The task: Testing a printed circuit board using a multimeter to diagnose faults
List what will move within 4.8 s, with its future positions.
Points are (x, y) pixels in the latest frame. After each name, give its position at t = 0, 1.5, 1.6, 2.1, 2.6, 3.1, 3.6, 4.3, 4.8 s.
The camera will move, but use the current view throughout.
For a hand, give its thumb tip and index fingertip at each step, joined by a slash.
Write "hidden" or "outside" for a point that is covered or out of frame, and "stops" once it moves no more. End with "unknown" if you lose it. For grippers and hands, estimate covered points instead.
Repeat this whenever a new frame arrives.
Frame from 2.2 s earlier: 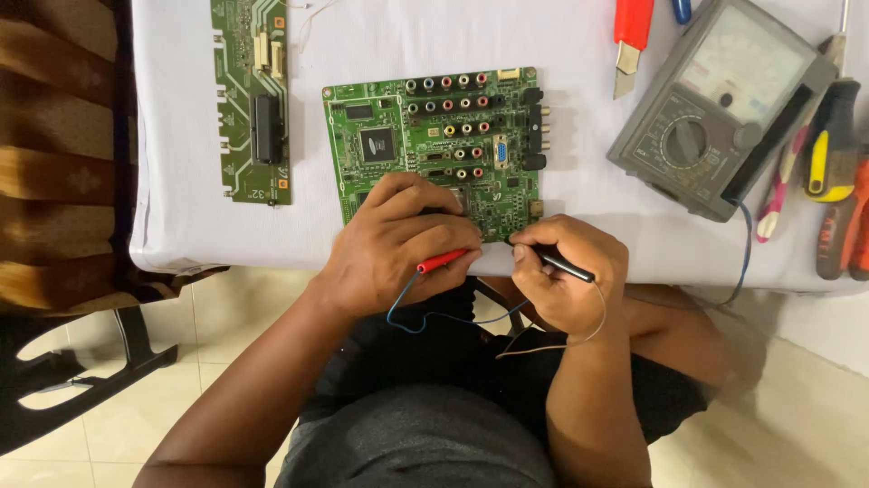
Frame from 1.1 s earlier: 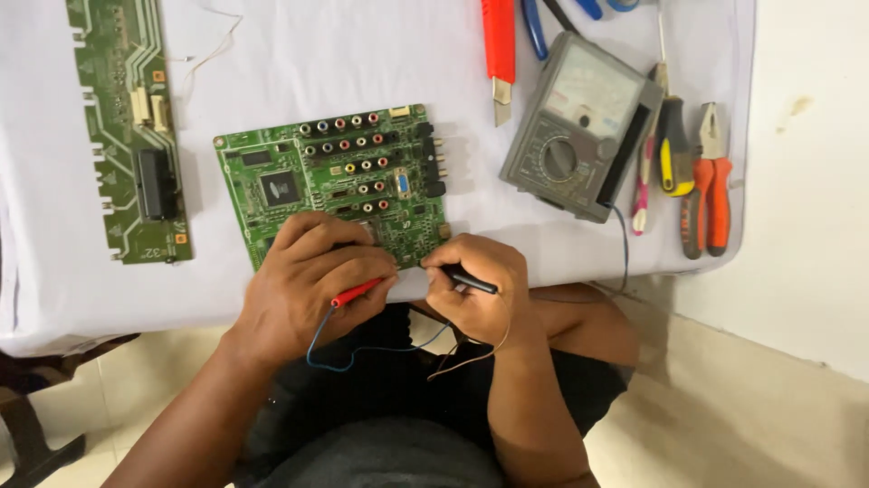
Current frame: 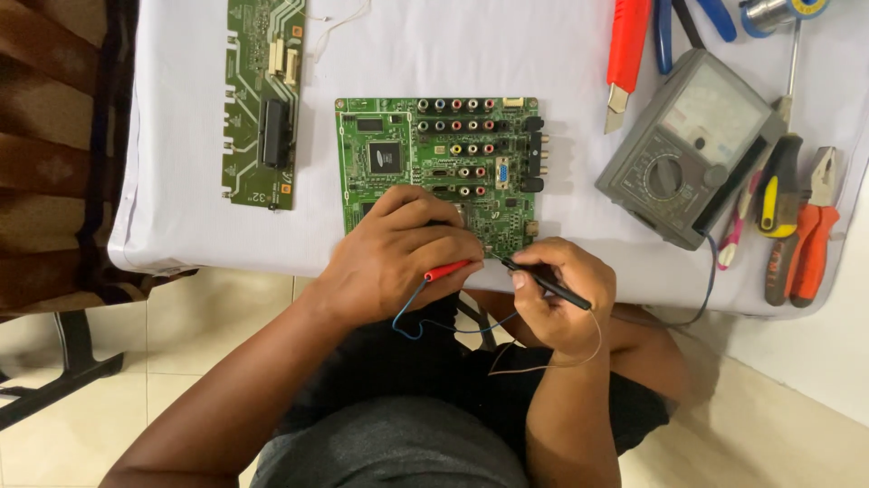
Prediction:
red multimeter probe: (449, 268) (450, 270) (449, 270) (446, 270) (436, 267) (429, 264) (439, 277) stops
left hand: (477, 260)/(480, 252) (475, 263)/(470, 257) (474, 261)/(468, 258) (474, 260)/(466, 259) (469, 254)/(465, 252) (458, 245)/(456, 251) (470, 262)/(466, 263) (474, 264)/(468, 262) (480, 266)/(470, 262)
right hand: (518, 267)/(524, 263) (504, 260)/(507, 266) (503, 263)/(507, 266) (502, 262)/(504, 266) (513, 264)/(517, 266) stops

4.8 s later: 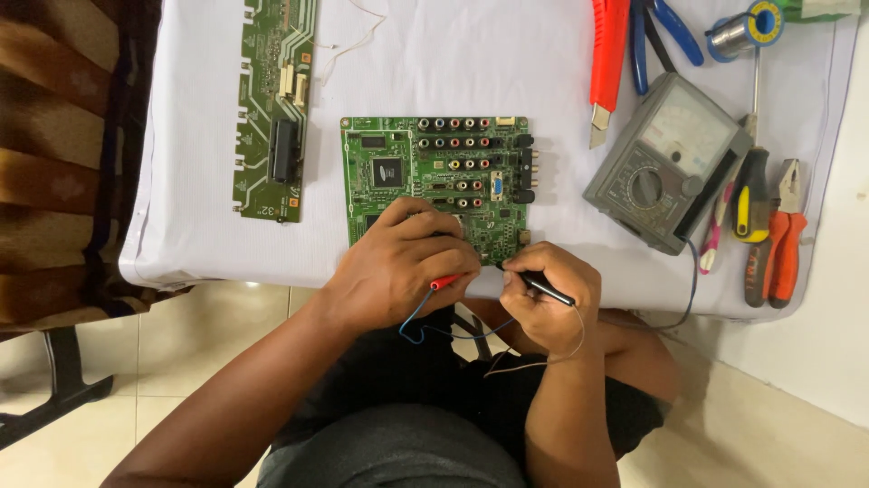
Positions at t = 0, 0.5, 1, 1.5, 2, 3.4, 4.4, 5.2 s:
black multimeter probe: (542, 286) (546, 287) (540, 287) (539, 288) (550, 265) (546, 289) stops
right hand: (510, 264)/(509, 268) (511, 267)/(513, 272) (505, 266)/(510, 270) (503, 267)/(507, 271) (521, 257)/(527, 240) (507, 268)/(514, 271) stops

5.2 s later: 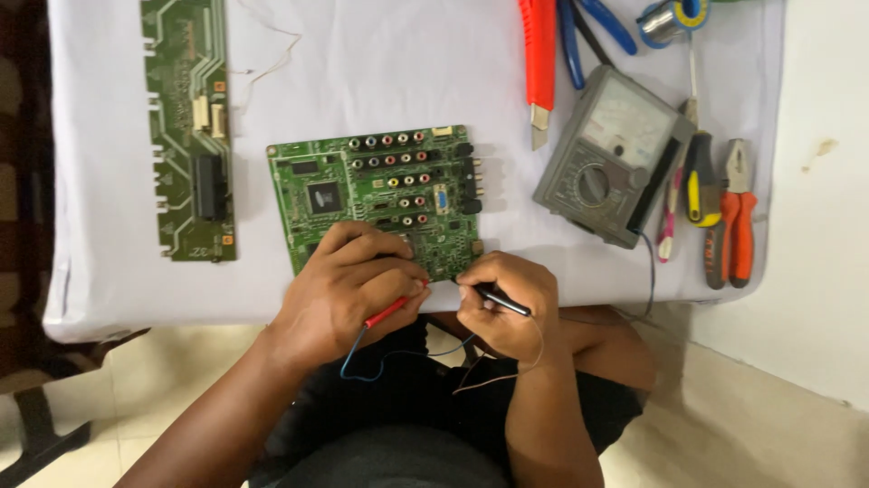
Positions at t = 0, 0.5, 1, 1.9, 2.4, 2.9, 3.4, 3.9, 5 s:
square green circuit board: (376, 210) (376, 210) (376, 210) (376, 210) (376, 210) (376, 210) (398, 215) (486, 329) (452, 314)
red multimeter probe: (390, 310) (390, 301) (393, 305) (352, 307) (332, 279) (383, 287) (381, 319) (385, 416) (310, 427)
black multimeter probe: (498, 298) (502, 298) (497, 298) (516, 298) (536, 269) (560, 273) (542, 272) (591, 480) (456, 471)
left hand: (430, 296)/(416, 291) (427, 286)/(416, 286) (428, 288)/(416, 290) (398, 279)/(375, 285) (371, 251)/(377, 234) (425, 297)/(422, 260) (440, 306)/(419, 289) (479, 402)/(457, 313) (402, 391)/(378, 347)
right hand: (456, 279)/(462, 282) (460, 281)/(468, 283) (454, 284)/(465, 284) (484, 285)/(486, 278) (523, 260)/(511, 244) (549, 260)/(528, 240) (484, 270)/(513, 249) (538, 453)/(564, 484) (386, 481)/outside

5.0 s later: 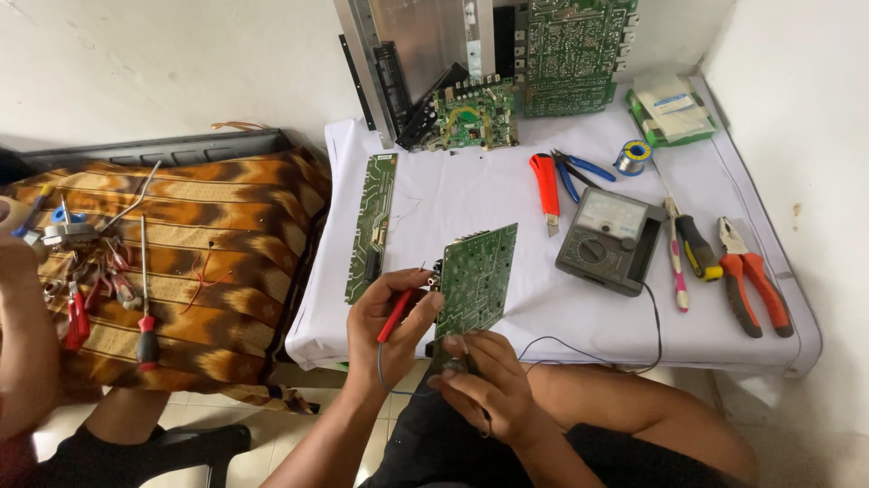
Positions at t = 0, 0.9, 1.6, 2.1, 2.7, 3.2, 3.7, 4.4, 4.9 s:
square green circuit board: (474, 287) (470, 294) (458, 268) (477, 250) (475, 241) stops
red multimeter probe: (396, 312) (371, 312) (378, 292) (412, 309) (412, 303) (431, 297) stops
black multimeter probe: (474, 374) (553, 311) (516, 282) (536, 290) (541, 292) (500, 314) (493, 312) (504, 311) (507, 313)
left hand: (438, 297)/(430, 283) (407, 294)/(401, 279) (398, 277)/(400, 274) (436, 292)/(435, 291) (433, 297)/(429, 275) (451, 303)/(448, 270) (450, 300)/(447, 269) (451, 299)/(448, 280) (444, 298)/(445, 279)
right hand: (434, 382)/(448, 373) (505, 317)/(536, 285) (464, 316)/(504, 260) (508, 289)/(520, 267) (511, 295)/(526, 264) (484, 310)/(484, 300) (476, 307)/(475, 302) (487, 303)/(486, 301) (492, 304)/(489, 303)

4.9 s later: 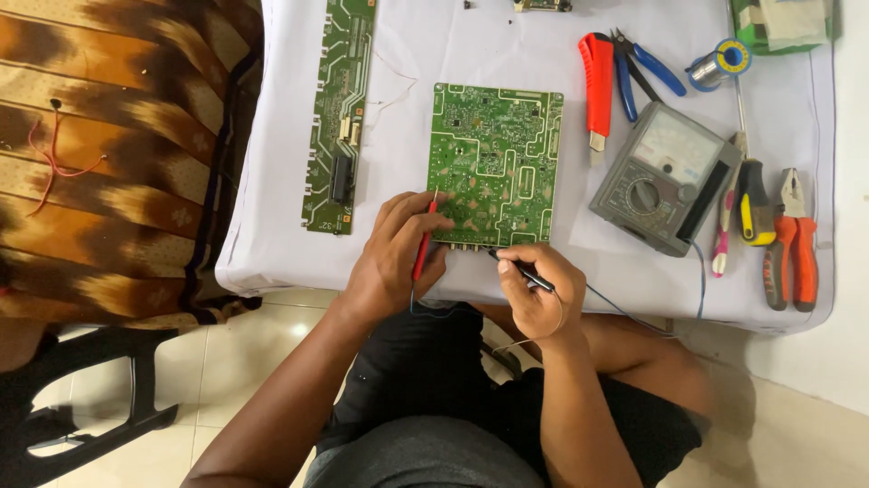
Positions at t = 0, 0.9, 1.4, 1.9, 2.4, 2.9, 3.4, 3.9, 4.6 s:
black multimeter probe: (525, 272) (500, 270) (500, 274) (529, 275) (527, 271) (528, 272) (516, 269) (511, 275) (499, 268)
left hand: (444, 245)/(452, 223) (439, 245)/(450, 224) (439, 243)/(450, 223) (446, 247)/(444, 246) (449, 246)/(452, 250) (448, 244)/(449, 248) (448, 244)/(445, 247) stops
right hand: (506, 258)/(502, 255) (480, 266)/(477, 256) (477, 269)/(475, 259) (508, 260)/(506, 256) (506, 258)/(502, 255) (507, 260)/(503, 256) (495, 260)/(492, 254) (490, 264)/(487, 255) (477, 255)/(477, 254)

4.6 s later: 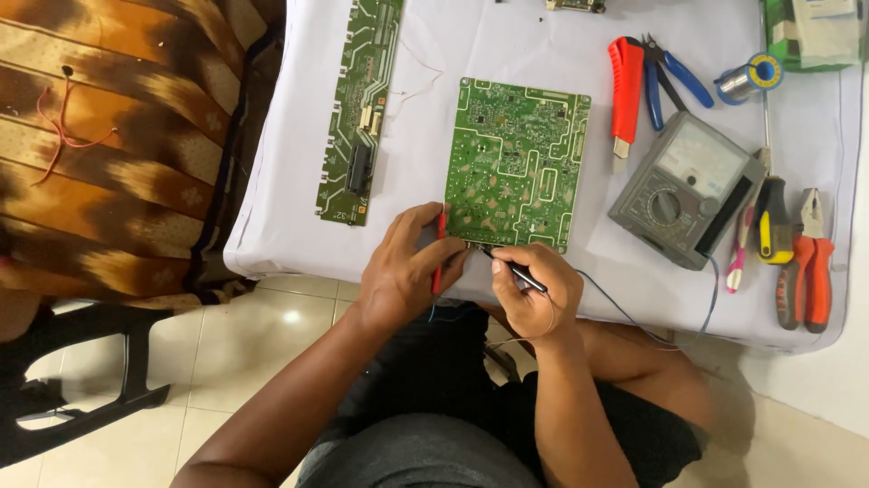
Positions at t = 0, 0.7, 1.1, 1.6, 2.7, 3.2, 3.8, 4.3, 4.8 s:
red multimeter probe: (440, 251) (440, 252) (441, 251) (445, 249) (443, 249) (443, 249) (446, 256) (442, 266) (447, 268)
black multimeter probe: (517, 271) (517, 269) (518, 268) (517, 268) (544, 274) (548, 276) (551, 278) (526, 270) (525, 281)
left hand: (460, 246)/(459, 245) (459, 245)/(460, 245) (458, 245)/(460, 247) (460, 244)/(459, 243) (462, 248)/(460, 245) (462, 247)/(459, 244) (466, 255)/(464, 249) (464, 267)/(463, 262) (471, 283)/(472, 266)
right hand: (496, 257)/(495, 255) (493, 252)/(492, 249) (494, 251)/(492, 249) (493, 253)/(492, 252) (519, 261)/(518, 257) (521, 265)/(520, 265) (528, 267)/(524, 266) (496, 281)/(503, 251) (501, 277)/(501, 266)

